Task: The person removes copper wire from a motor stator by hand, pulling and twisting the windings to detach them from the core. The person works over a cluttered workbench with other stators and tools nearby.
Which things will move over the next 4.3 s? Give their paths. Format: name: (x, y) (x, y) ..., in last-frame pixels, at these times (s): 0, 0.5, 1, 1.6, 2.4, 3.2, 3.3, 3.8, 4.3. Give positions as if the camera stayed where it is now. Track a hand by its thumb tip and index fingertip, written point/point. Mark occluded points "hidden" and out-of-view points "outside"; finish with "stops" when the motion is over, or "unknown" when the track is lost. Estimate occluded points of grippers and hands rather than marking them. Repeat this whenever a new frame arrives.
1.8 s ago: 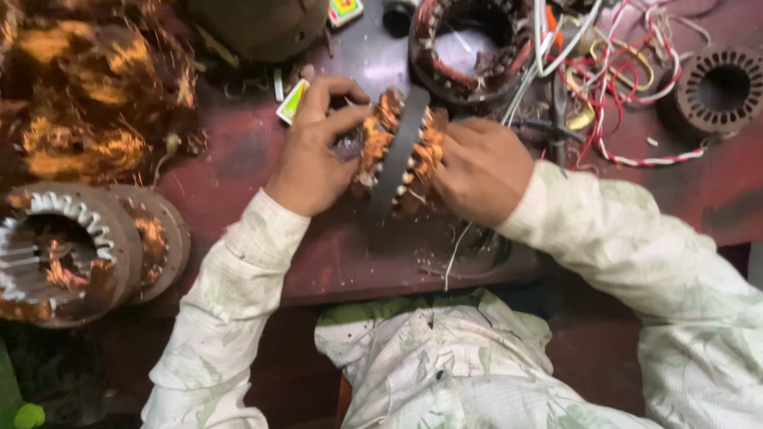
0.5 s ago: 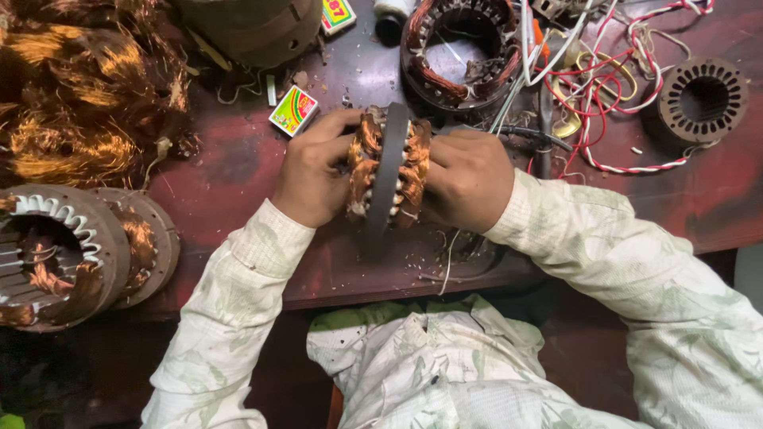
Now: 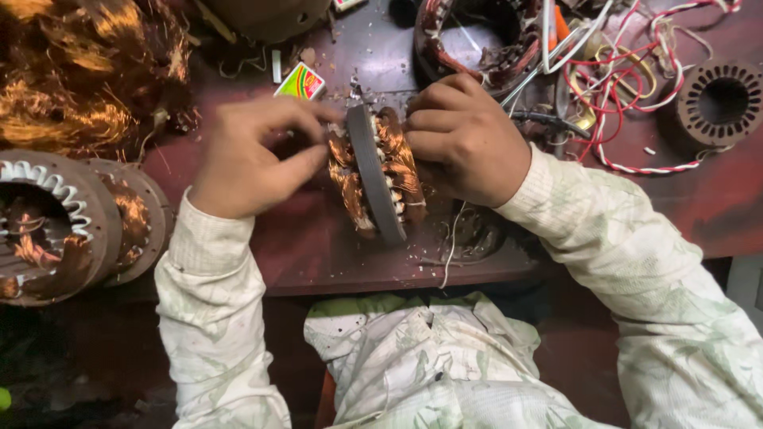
grey ring stator with copper windings: (374, 174) (364, 159) (344, 107) (366, 114) (369, 108) (381, 116) (380, 118) (382, 124) (389, 128)
left hand: (323, 153)/(324, 131) (366, 148)/(322, 115) (355, 124)/(285, 95) (366, 133)/(325, 84) (363, 124)/(325, 79) (379, 138)/(338, 93) (382, 139)/(341, 94) (381, 146)/(339, 97) (394, 153)/(355, 104)
right hand: (421, 166)/(413, 146) (441, 118)/(438, 61) (402, 154)/(402, 80) (420, 158)/(423, 139) (410, 163)/(412, 148) (417, 166)/(425, 163) (416, 168)/(428, 162) (407, 176)/(416, 149) (391, 167)/(397, 155)

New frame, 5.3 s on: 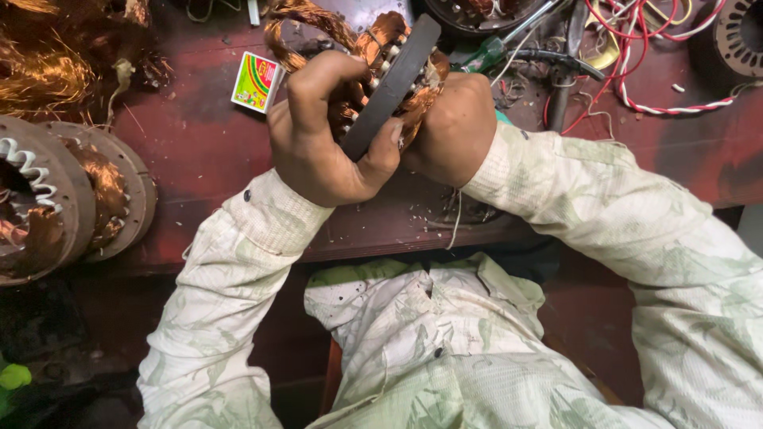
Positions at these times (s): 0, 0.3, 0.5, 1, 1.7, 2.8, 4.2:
grey ring stator with copper windings: (391, 88) (388, 86) (390, 92) (391, 95) (392, 92) (380, 88) (365, 100)
left hand: (395, 120)/(345, 66) (395, 122)/(345, 67) (403, 129)/(349, 72) (401, 128)/(348, 73) (403, 125)/(361, 79) (383, 119)/(338, 64) (359, 126)/(317, 34)
right hand: (387, 131)/(391, 110) (385, 130)/(387, 106) (379, 130)/(370, 99) (384, 134)/(382, 109) (383, 134)/(378, 105) (388, 132)/(403, 115) (436, 166)/(431, 126)

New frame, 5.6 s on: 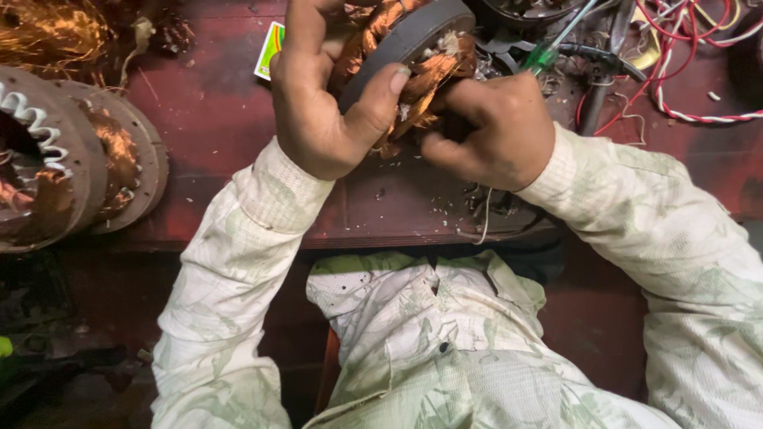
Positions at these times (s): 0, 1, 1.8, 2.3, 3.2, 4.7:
grey ring stator with copper windings: (403, 64) (410, 75) (412, 91) (444, 98) (405, 99) (409, 117)
left hand: (396, 67)/outside (339, 70)/(331, 77) (368, 102)/(360, 83) (387, 112)/(388, 87) (372, 116)/(383, 90) (381, 133)/(384, 87)
right hand: (431, 140)/(444, 115) (428, 135)/(429, 98) (432, 136)/(434, 108) (430, 154)/(425, 115) (424, 143)/(434, 95) (444, 158)/(444, 118)

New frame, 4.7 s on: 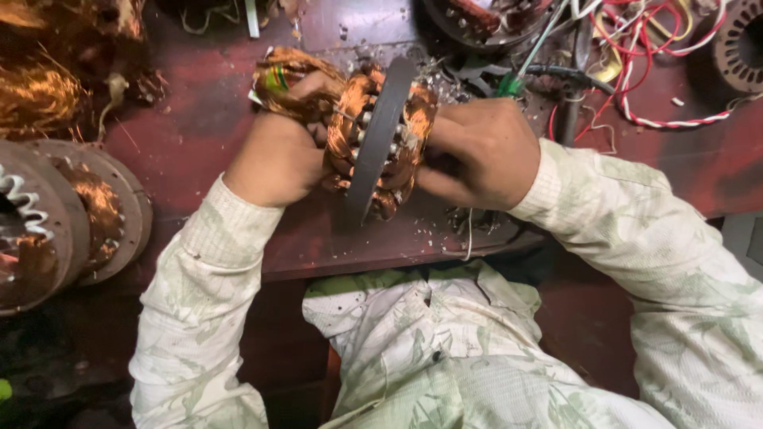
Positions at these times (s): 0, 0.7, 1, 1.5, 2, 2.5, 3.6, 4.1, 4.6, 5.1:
grey ring stator with copper windings: (381, 138) (363, 142) (392, 131) (404, 132) (424, 129) (407, 111) (387, 88) (383, 96) (377, 80) (389, 86)
left hand: (356, 155)/(355, 110) (340, 170)/(356, 120) (327, 108)/(334, 86) (178, 59)/(250, 103) (193, 57)/(266, 102) (374, 213)/(313, 113) (414, 75)/(355, 61) (408, 100)/(368, 60) (402, 70)/(362, 50) (419, 77)/(365, 57)
right hand: (420, 176)/(415, 139) (422, 175)/(417, 140) (425, 167)/(409, 144) (413, 168)/(400, 131) (414, 160)/(397, 118) (416, 148)/(402, 119) (391, 178)/(404, 142) (418, 148)/(428, 140) (401, 151)/(430, 126) (402, 158)/(411, 127)

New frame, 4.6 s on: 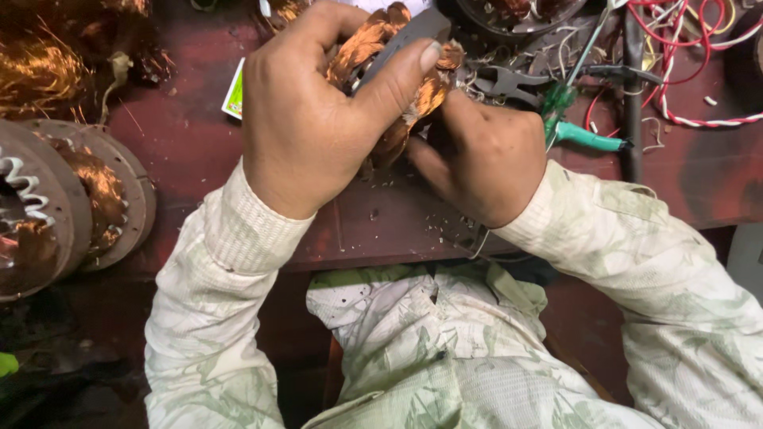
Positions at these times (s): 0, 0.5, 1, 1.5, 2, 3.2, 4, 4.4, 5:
grey ring stator with copper windings: (393, 74) (405, 80) (407, 80) (423, 74) (412, 68) (387, 89) (371, 89) (382, 78) (394, 87)
left hand: (421, 63)/(380, 41) (439, 71)/(383, 49) (438, 71)/(385, 45) (438, 96)/(382, 48) (433, 92)/(383, 47) (329, 115)/(332, 97) (367, 106)/(369, 46) (366, 96)/(364, 59) (379, 88)/(343, 34)
right hand: (413, 147)/(445, 122) (413, 155)/(425, 124) (415, 142)/(428, 124) (420, 127)/(437, 126) (413, 129)/(429, 120) (440, 112)/(423, 95) (466, 110)/(473, 92) (444, 120)/(458, 74) (439, 117)/(452, 92)

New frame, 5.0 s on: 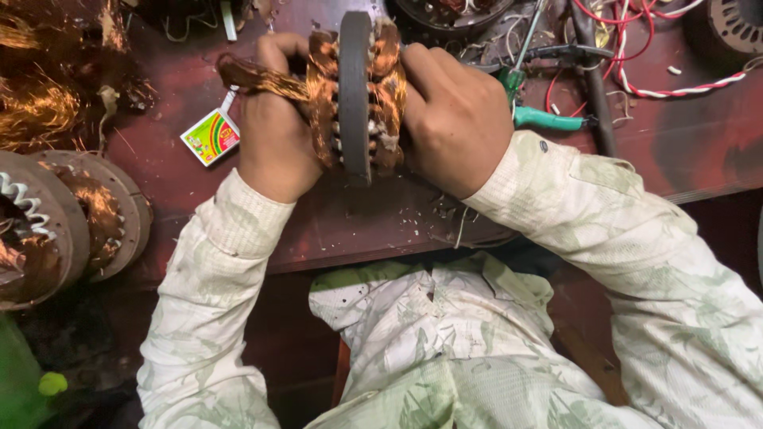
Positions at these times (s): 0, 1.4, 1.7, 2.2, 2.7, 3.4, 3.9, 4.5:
grey ring stator with copper windings: (354, 98) (364, 104) (363, 106) (352, 99) (363, 94) (356, 101) (329, 98) (327, 102)
left hand: (346, 101)/(303, 56) (339, 103)/(323, 62) (336, 111)/(326, 73) (327, 120)/(330, 88) (326, 118)/(320, 97) (325, 106)/(319, 69) (326, 115)/(313, 100) (328, 127)/(329, 82)
right hand: (399, 120)/(403, 96) (386, 145)/(373, 96) (384, 145)/(370, 97) (398, 120)/(397, 91) (382, 128)/(377, 80) (385, 133)/(368, 92) (384, 113)/(376, 81) (376, 112)/(377, 85)

